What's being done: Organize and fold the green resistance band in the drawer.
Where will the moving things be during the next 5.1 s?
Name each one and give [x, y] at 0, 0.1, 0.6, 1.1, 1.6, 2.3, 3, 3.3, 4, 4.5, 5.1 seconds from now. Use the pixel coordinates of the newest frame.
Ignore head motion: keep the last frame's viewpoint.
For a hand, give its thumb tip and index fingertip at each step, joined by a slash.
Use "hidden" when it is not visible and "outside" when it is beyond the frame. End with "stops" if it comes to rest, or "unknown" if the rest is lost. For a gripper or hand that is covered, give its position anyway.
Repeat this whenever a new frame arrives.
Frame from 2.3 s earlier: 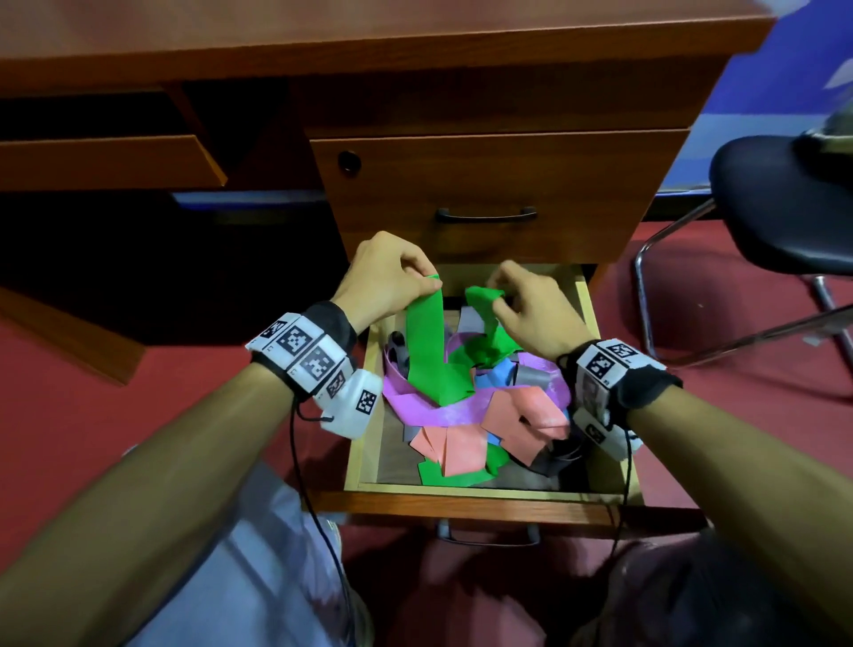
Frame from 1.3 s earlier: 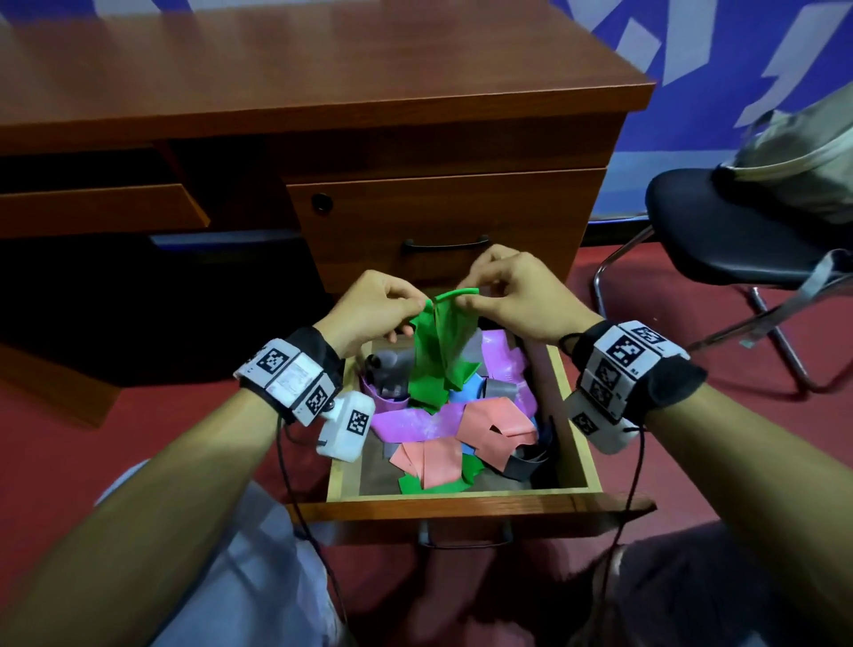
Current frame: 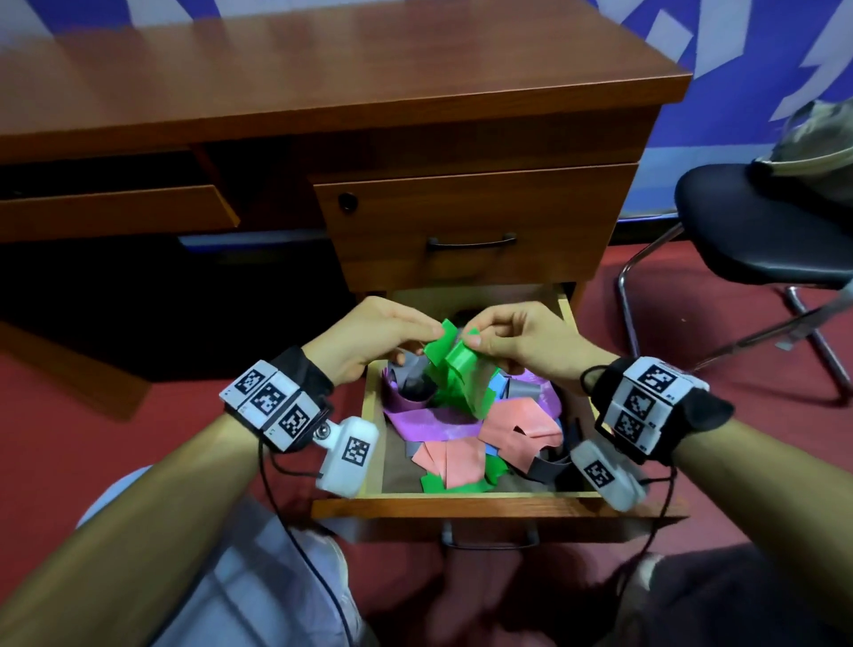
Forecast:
green resistance band: [457, 370] [458, 375] [458, 384] [458, 377] [458, 379] [462, 377] [460, 325] [455, 342] [431, 352] [435, 350] [449, 354]
green resistance band: hidden hidden hidden hidden hidden hidden [447, 398] [457, 386] [471, 369] [482, 326] [484, 337]
left hand: [438, 336]/[441, 332] [441, 342]/[442, 337] [448, 352]/[453, 351] [442, 349]/[448, 344] [441, 342]/[445, 341] [455, 337]/[456, 338] [438, 265]/[446, 257] [434, 251]/[443, 242] [417, 295]/[428, 290] [419, 291]/[429, 283] [435, 300]/[446, 294]
right hand: [468, 340]/[468, 342] [465, 352]/[465, 347] [457, 356]/[458, 336] [465, 349]/[462, 329] [461, 345]/[465, 338] [463, 337]/[471, 332] [466, 283]/[470, 279] [473, 266]/[471, 271] [489, 394]/[490, 380] [491, 323]/[479, 319] [487, 292]/[484, 285]

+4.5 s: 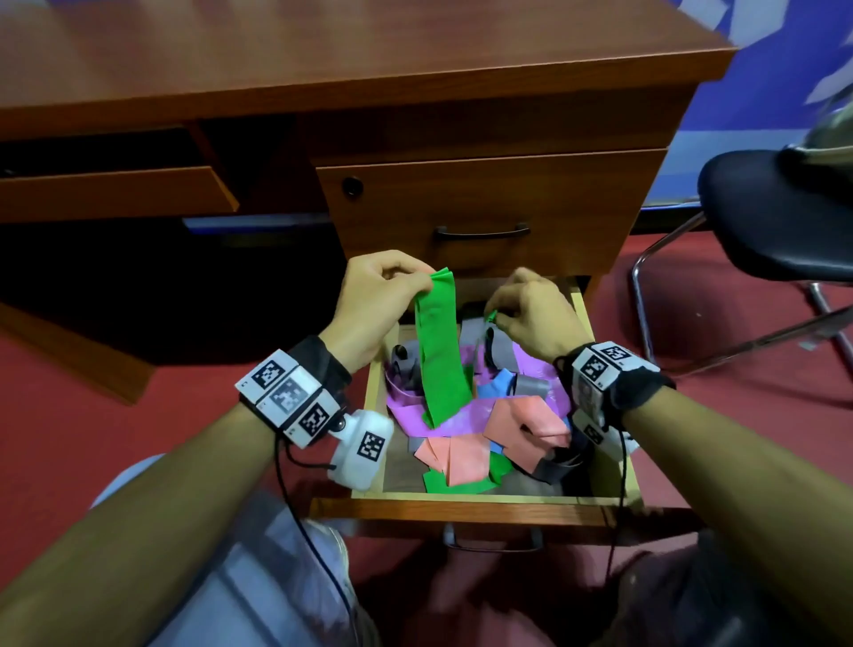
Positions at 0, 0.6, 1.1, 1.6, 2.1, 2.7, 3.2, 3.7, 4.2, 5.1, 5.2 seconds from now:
green resistance band: [441, 347] [455, 352] [461, 390] [464, 398] [480, 402] [476, 396] [451, 373] [401, 331] [402, 346] [427, 351] [416, 369]
green resistance band: [490, 320] [493, 335] [483, 391] [486, 399] hidden hidden hidden hidden hidden hidden hidden
green resistance band: [462, 484] [462, 484] [462, 484] [462, 484] [462, 484] [462, 484] [462, 484] [462, 484] [462, 484] [454, 392] [461, 355]
salmon pink resistance band: [454, 458] [454, 458] [454, 458] [454, 458] [454, 458] [454, 458] [454, 458] [454, 458] [454, 458] [448, 410] [462, 394]
salmon pink resistance band: [526, 427] [526, 427] [526, 427] [526, 427] [526, 427] [526, 427] [526, 427] [526, 427] [526, 427] [516, 443] [517, 444]
left hand: [425, 284]/[436, 277] [442, 295]/[454, 288] [460, 339]/[465, 330] [467, 350]/[467, 342] [475, 352]/[472, 346] [465, 343]/[468, 339] [444, 307]/[441, 304] [386, 263]/[380, 260] [404, 286]/[399, 285] [440, 314]/[433, 313] [438, 307]/[432, 306]
right hand: [500, 318]/[487, 313] [497, 288]/[495, 280] [489, 366]/[481, 313] [482, 366]/[480, 299] [483, 368]/[481, 336] [470, 350]/[478, 334] [448, 318]/[453, 307] [464, 426]/[457, 403] [488, 452]/[481, 453] [479, 359]/[478, 360] [487, 334]/[488, 329]

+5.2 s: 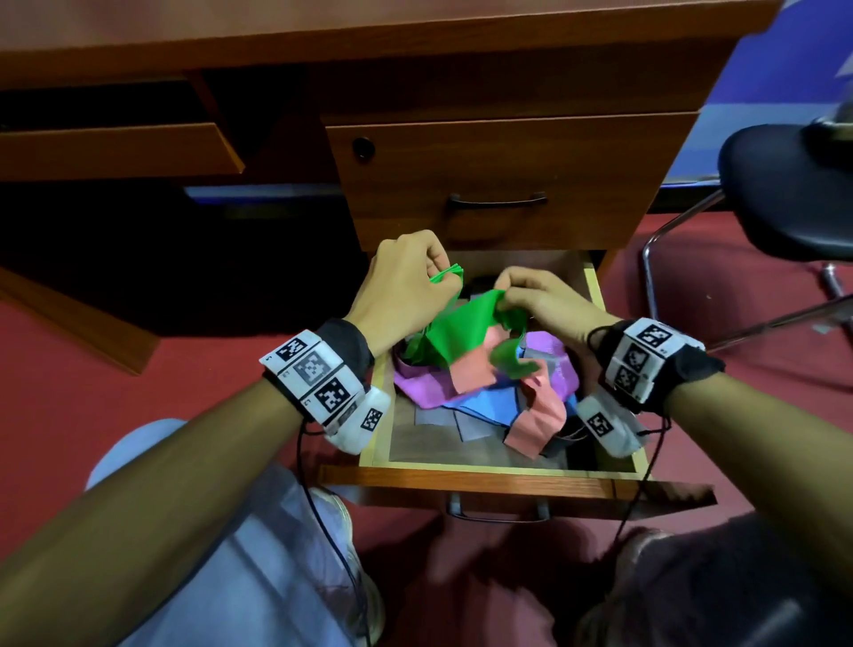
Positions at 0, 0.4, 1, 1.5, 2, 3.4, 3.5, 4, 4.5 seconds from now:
green resistance band: [426, 340] [446, 332] [439, 330] [447, 342] [454, 353] [455, 355] [456, 355] [460, 344] [521, 253]
green resistance band: [473, 327] [522, 380] [550, 405] [517, 360] [519, 369] [519, 372] [520, 372] [518, 360] hidden
salmon pink resistance band: [475, 365] [493, 404] [498, 409] stops
salmon pink resistance band: [538, 411] [563, 419] stops
left hand: [451, 277]/[445, 276] [458, 283]/[453, 283] [442, 281]/[445, 281] [465, 290]/[465, 289] [476, 301]/[474, 297] [474, 301]/[482, 300] [480, 304]/[484, 300] [472, 282]/[480, 274] [522, 227]/[507, 179]
right hand: [500, 307]/[501, 301] [538, 398]/[547, 378] [509, 373]/[502, 371] [490, 301]/[493, 290] [490, 311]/[499, 294] [490, 314]/[488, 299] [490, 314]/[491, 298] [484, 285]/[498, 278] [517, 149]/[519, 136]

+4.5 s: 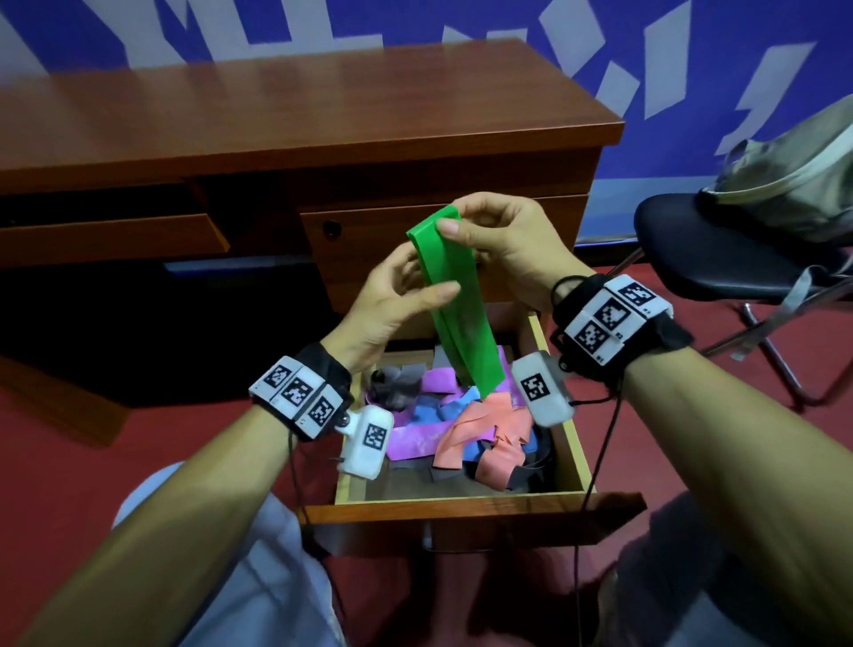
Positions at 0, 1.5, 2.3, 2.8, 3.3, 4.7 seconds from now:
green resistance band: [458, 304] [503, 307] [498, 337] [453, 392] [451, 395] [444, 380]
left hand: [455, 285]/[444, 249] [435, 358]/[443, 353] [420, 360]/[424, 350] [435, 369]/[437, 362] [432, 361]/[437, 358] [406, 340]/[421, 348]
right hand: [445, 229]/[447, 220] [576, 224]/[585, 222] [544, 262]/[553, 259] [448, 357]/[461, 354] [439, 360]/[452, 355] [440, 378]/[447, 349]

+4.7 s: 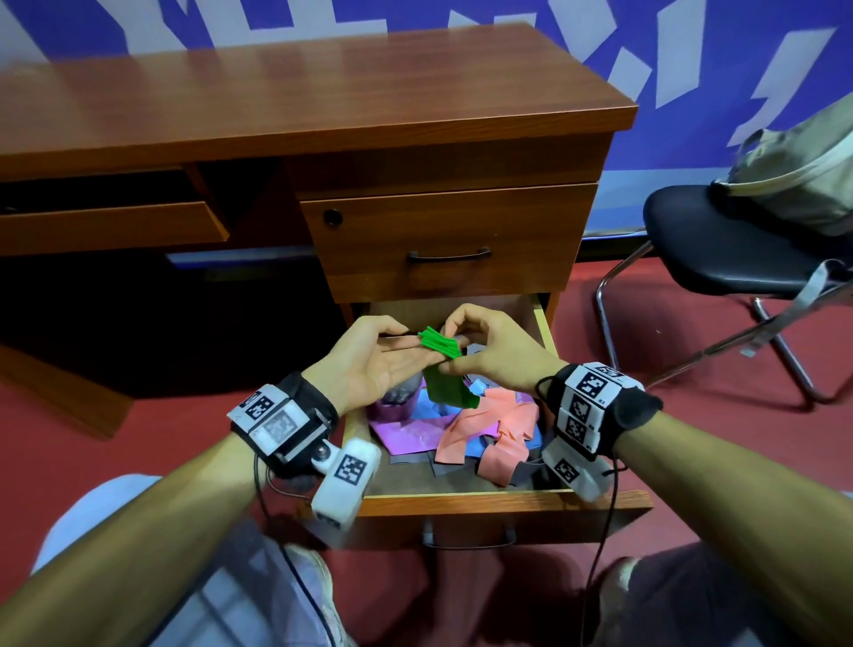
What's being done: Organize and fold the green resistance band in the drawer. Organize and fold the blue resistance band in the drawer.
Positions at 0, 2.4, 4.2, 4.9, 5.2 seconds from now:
green resistance band: [446, 374] [515, 326] [394, 476] [392, 488] [389, 459]
blue resistance band: [429, 407] [468, 375] [408, 365] stops
salmon pink resistance band: [458, 434] [441, 318] [427, 322] stops
salmon pink resistance band: [509, 436] [469, 321] [461, 386] stops
purple resistance band: [409, 432] [406, 383] [388, 385] stops
gray resistance band: [400, 392] [431, 397] hidden hidden hidden
left hand: [408, 332]/[423, 341] [419, 353]/[422, 359] unknown
right hand: [442, 372]/[449, 342] [509, 308]/[517, 295] [402, 439]/[395, 436] [397, 427]/[400, 426] [407, 380]/[409, 363]

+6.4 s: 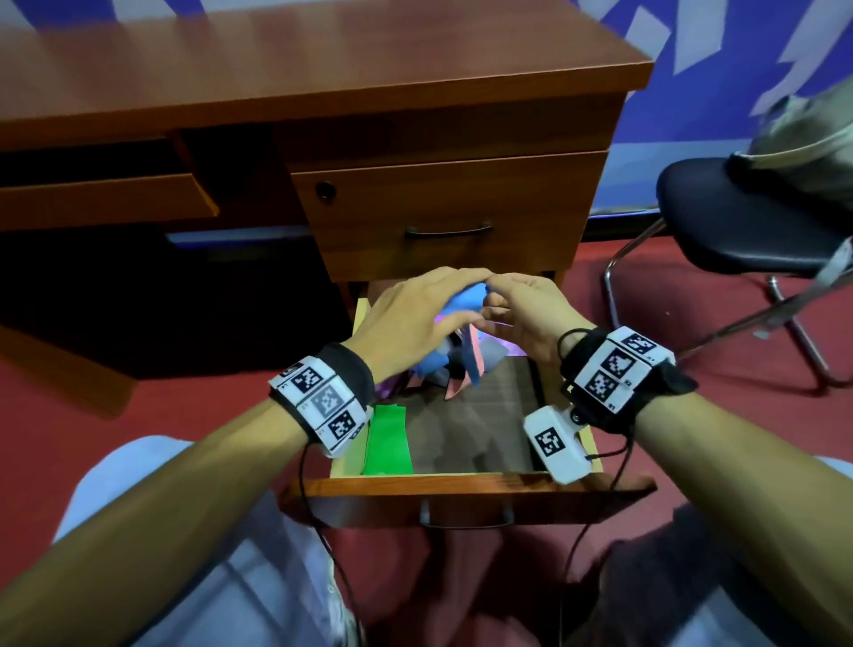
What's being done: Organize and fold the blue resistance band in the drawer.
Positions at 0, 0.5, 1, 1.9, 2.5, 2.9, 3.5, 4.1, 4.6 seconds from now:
blue resistance band: [462, 304] [468, 321] [413, 285] [377, 286] [406, 293] [413, 290] [423, 292] [425, 307] [424, 307]
blue resistance band: [432, 360] [432, 360] [422, 361] [412, 338] [487, 314] [523, 343] [516, 417] [521, 432] [512, 435]
left hand: [477, 313]/[487, 273] [451, 285]/[463, 265] [374, 219]/[381, 223] [354, 228]/[364, 231] [374, 225]/[381, 229] [393, 223]/[402, 228] [404, 238]/[409, 245] [405, 254]/[411, 259] [403, 254]/[411, 258]
right hand: [479, 278]/[475, 286] [476, 271]/[476, 287] [439, 344]/[438, 354] [433, 332]/[430, 327] [531, 280]/[539, 272] [533, 275]/[539, 264] [508, 349]/[498, 351] [506, 424]/[522, 410] [530, 455]/[529, 443]

